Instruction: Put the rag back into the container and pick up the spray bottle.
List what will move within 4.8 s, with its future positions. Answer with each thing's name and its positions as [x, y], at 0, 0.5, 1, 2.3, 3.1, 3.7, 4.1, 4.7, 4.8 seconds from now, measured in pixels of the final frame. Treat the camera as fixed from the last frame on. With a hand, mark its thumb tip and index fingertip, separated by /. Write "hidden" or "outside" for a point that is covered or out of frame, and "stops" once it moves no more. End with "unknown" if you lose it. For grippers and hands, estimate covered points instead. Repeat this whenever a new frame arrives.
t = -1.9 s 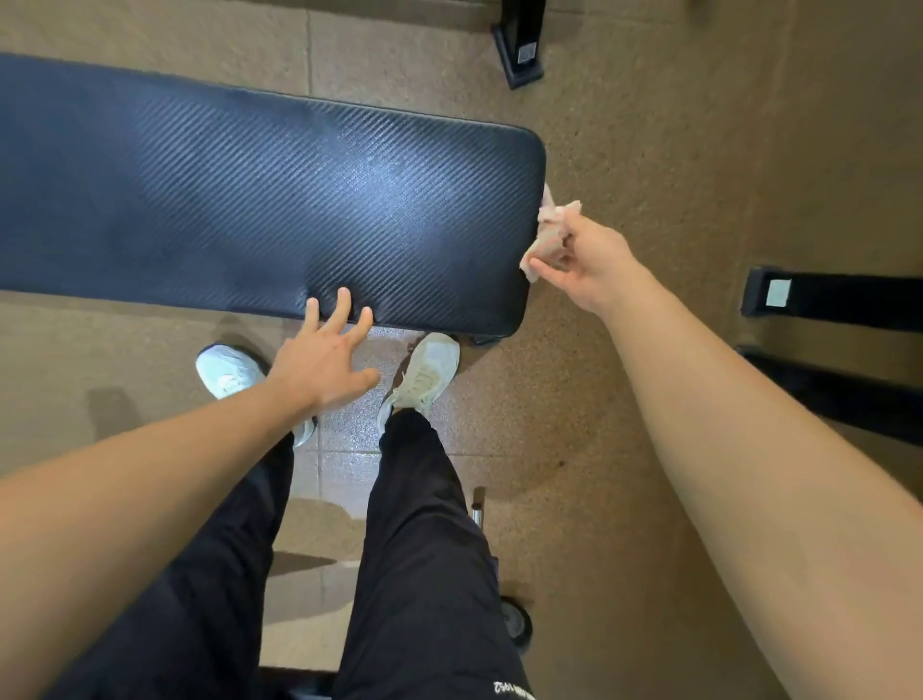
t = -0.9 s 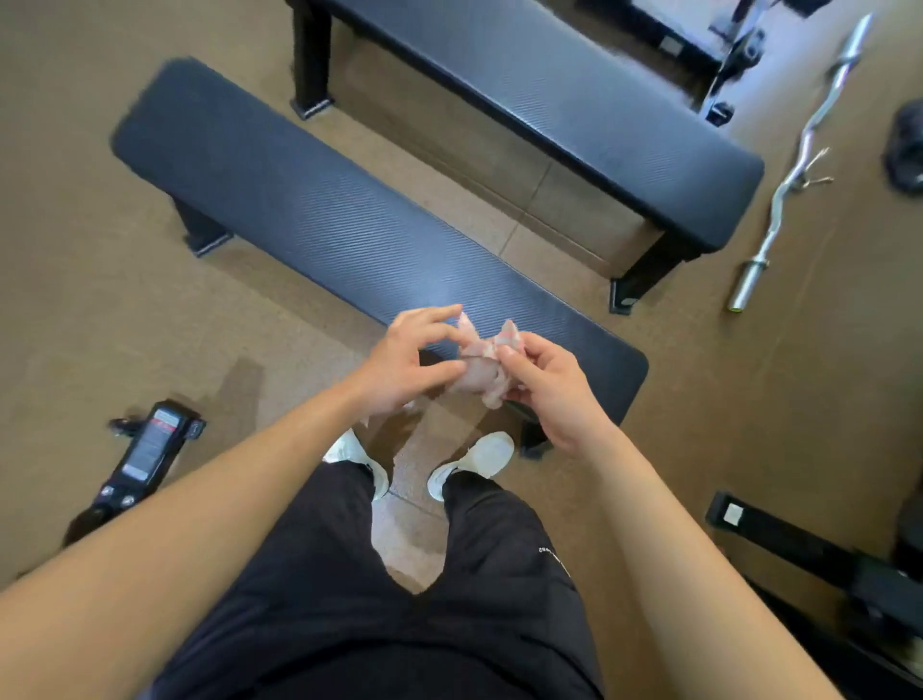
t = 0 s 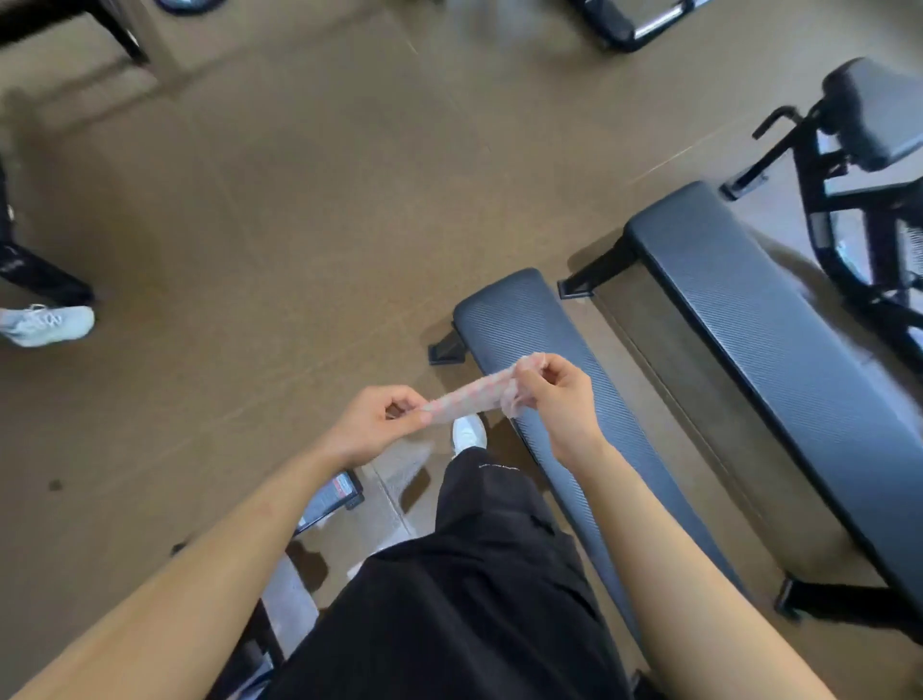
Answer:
pink rag: [479, 394] [446, 219] [442, 105] outside outside outside outside outside outside
left hand: [426, 418]/[429, 420] [382, 150]/[384, 144] outside outside outside outside outside outside outside
right hand: [522, 365]/[519, 378] [481, 150]/[481, 159] [478, 16]/[473, 19] outside outside outside outside outside outside

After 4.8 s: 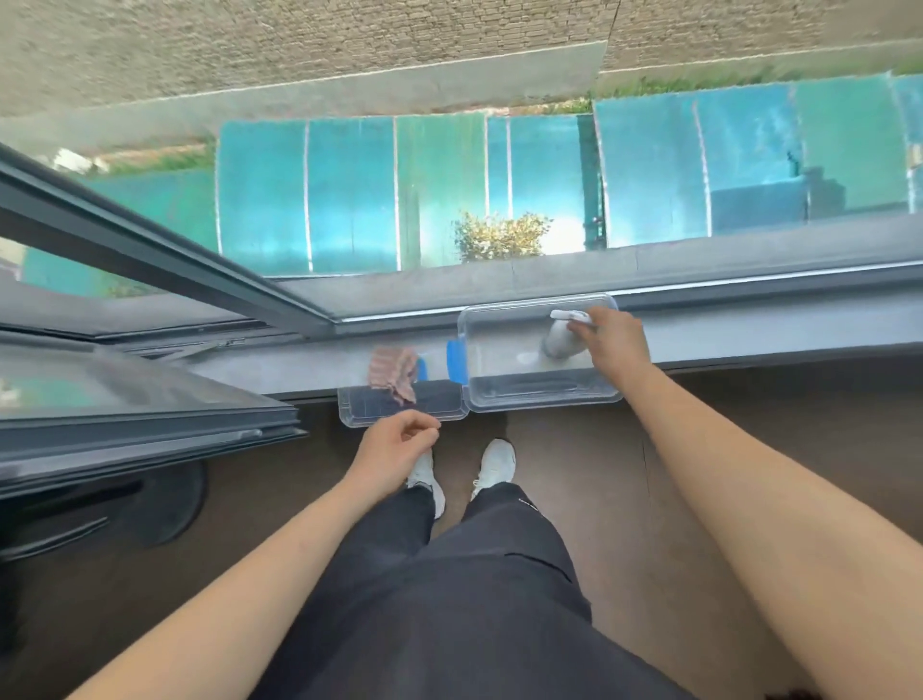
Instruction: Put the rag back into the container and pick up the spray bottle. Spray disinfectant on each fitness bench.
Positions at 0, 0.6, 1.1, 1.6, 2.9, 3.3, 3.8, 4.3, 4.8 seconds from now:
white spray bottle with teal label: [564, 336] [545, 418] [550, 613] outside outside outside outside outside outside
left hand: [435, 433]/[440, 429] [503, 468]/[518, 391] [494, 663]/[505, 603] outside outside outside outside outside outside
right hand: [574, 320]/[590, 334] [646, 408]/[625, 413] [615, 671]/[640, 684] outside outside outside outside outside outside

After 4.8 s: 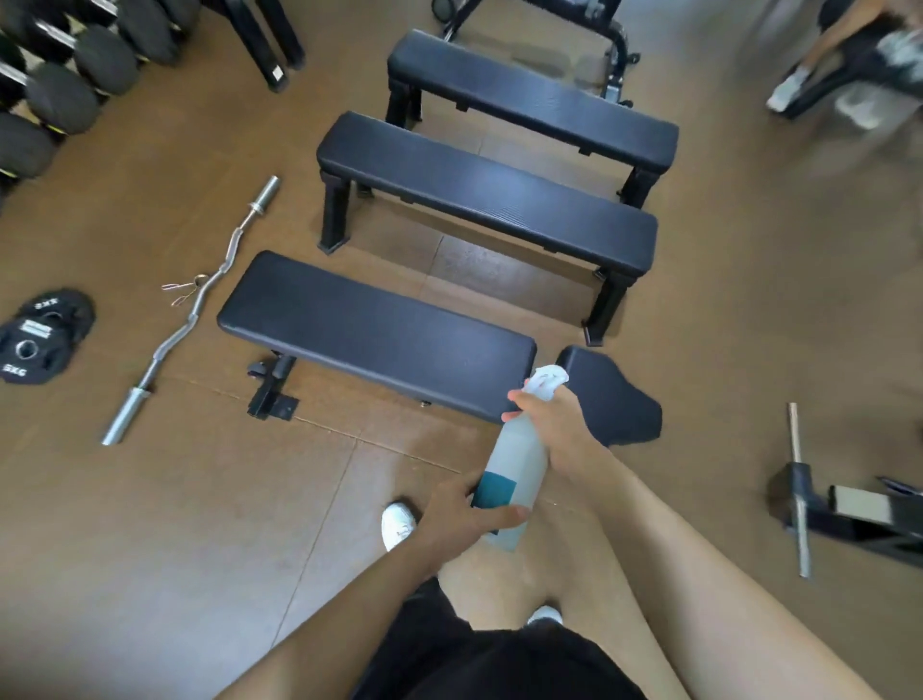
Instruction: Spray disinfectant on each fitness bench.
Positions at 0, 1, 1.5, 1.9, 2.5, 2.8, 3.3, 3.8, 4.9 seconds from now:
white spray bottle with teal label: [518, 460] [820, 602] [695, 506] [661, 466] [735, 458] [765, 466] [745, 442] [811, 384] [759, 311]
left hand: [524, 507]/[509, 478] [797, 565]/[776, 545] [671, 439]/[663, 451] [650, 410]/[612, 408] [705, 415]/[664, 431] [725, 429]/[691, 451] [705, 419]/[677, 434] [784, 366]/[751, 387] [734, 309]/[710, 334]
right hand: [512, 393]/[521, 392] [809, 631]/[803, 576] [695, 541]/[691, 477] [654, 498]/[642, 438] [778, 487]/[735, 444] [816, 488]/[774, 450] [793, 453]/[757, 421] [852, 386]/[809, 361] [795, 298]/[748, 296]

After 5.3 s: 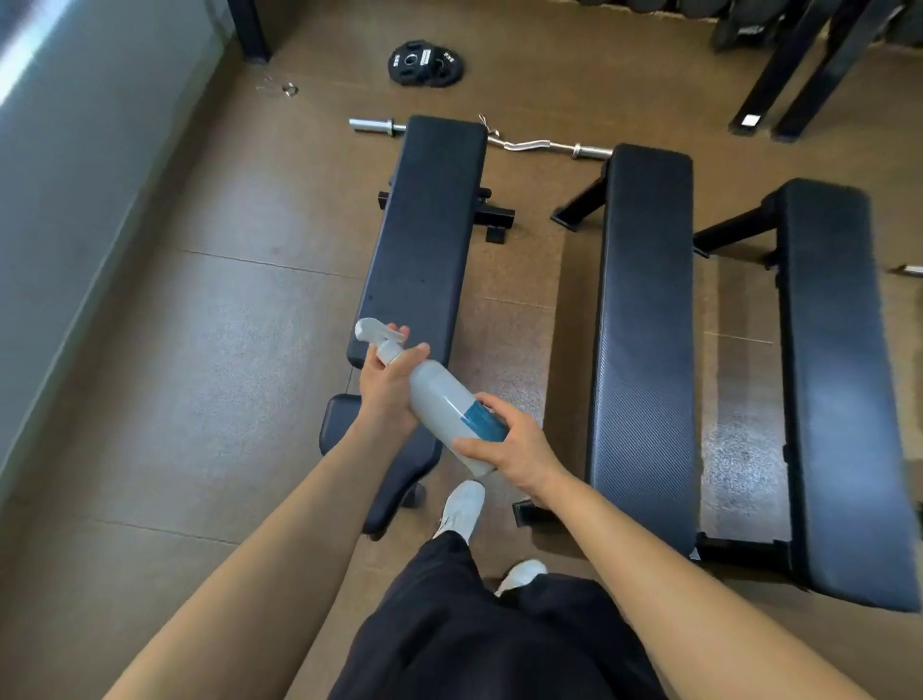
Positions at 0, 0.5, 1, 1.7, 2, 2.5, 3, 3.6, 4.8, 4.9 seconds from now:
white spray bottle with teal label: [438, 400] [504, 314] [581, 195] [685, 146] [669, 156] [650, 230] [677, 377] [730, 543] outside outside
left hand: [431, 349]/[407, 335] [494, 259]/[466, 251] [591, 139]/[569, 139] [709, 105]/[686, 108] [685, 121]/[661, 123] [663, 199]/[645, 200] [692, 331]/[670, 322] [736, 487]/[714, 467] [770, 672]/[724, 642] outside/[772, 663]
right hand: [454, 445]/[466, 406] [525, 355]/[528, 317] [584, 221]/[600, 205] [682, 158]/[693, 158] [673, 162]/[680, 168] [653, 241]/[664, 238] [692, 403]/[697, 393] [742, 588]/[763, 571] outside outside

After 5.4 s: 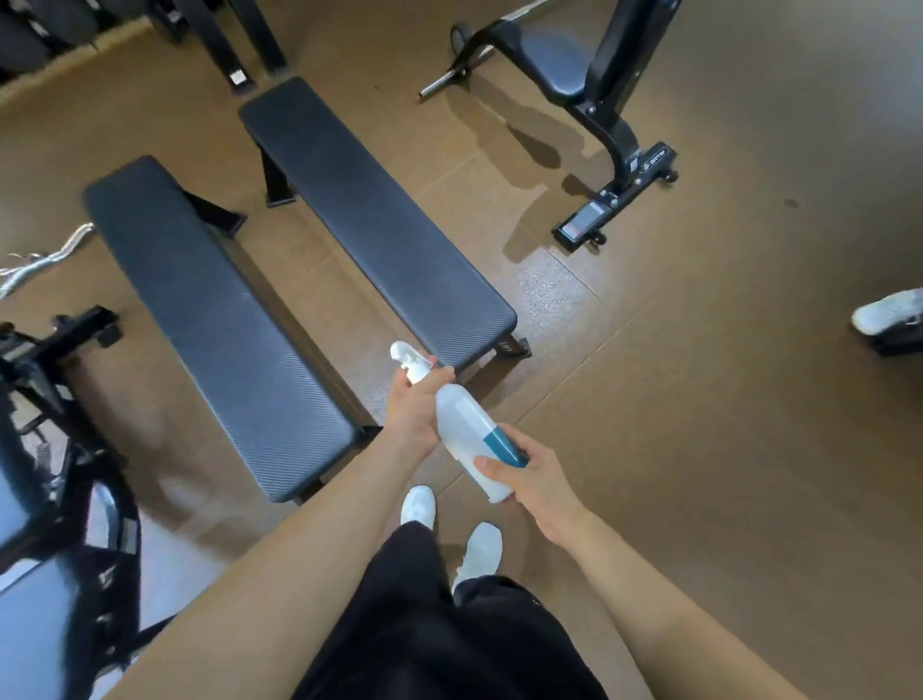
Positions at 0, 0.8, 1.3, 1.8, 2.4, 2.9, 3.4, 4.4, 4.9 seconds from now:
white spray bottle with teal label: [461, 423] [474, 256] [499, 179] [514, 120] [419, 74] [347, 36] [302, 10] outside outside
left hand: [456, 368]/[439, 364] [448, 240]/[442, 249] [461, 155]/[455, 178] [472, 102]/[461, 138] [380, 78]/[379, 89] [309, 37]/[311, 53] [267, 10]/[277, 32] outside outside
right hand: [474, 456]/[492, 423] [495, 256]/[500, 245] [529, 166]/[517, 168] [548, 103]/[533, 100] [441, 53]/[432, 58] [360, 12]/[356, 23] outside outside outside

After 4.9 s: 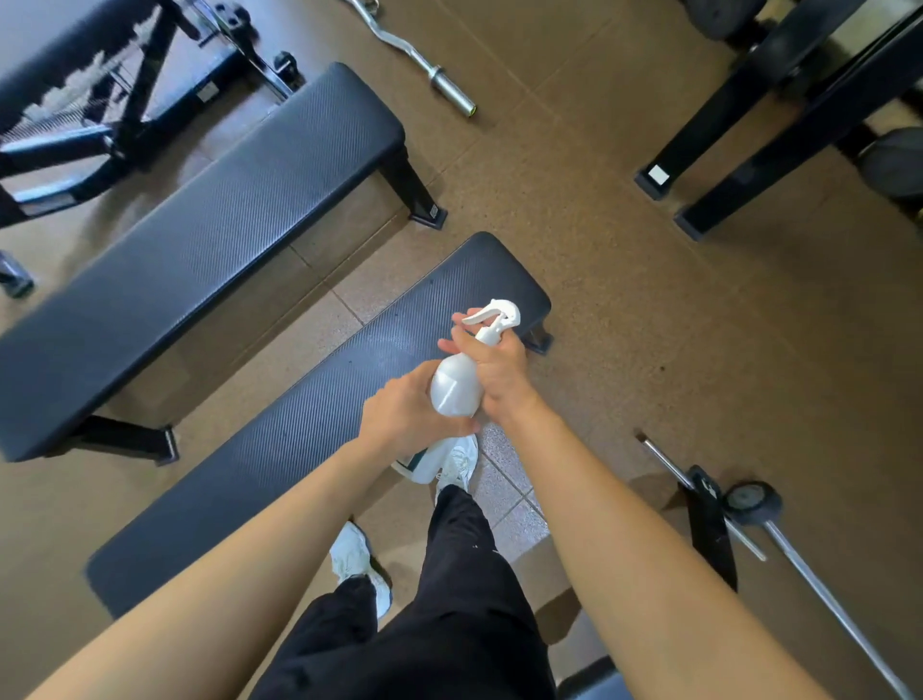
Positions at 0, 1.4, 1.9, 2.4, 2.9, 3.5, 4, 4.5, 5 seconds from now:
white spray bottle with teal label: [456, 388] [281, 517] [290, 524] [307, 547] outside outside outside outside outside
left hand: [483, 423]/[452, 370] [256, 607]/[262, 541] [268, 615]/[272, 541] [277, 639]/[287, 572] outside outside outside outside outside
right hand: [450, 333]/[463, 323] [289, 453]/[312, 438] [298, 466]/[319, 450] [322, 491]/[337, 479] [123, 626]/[148, 612] outside outside outside outside

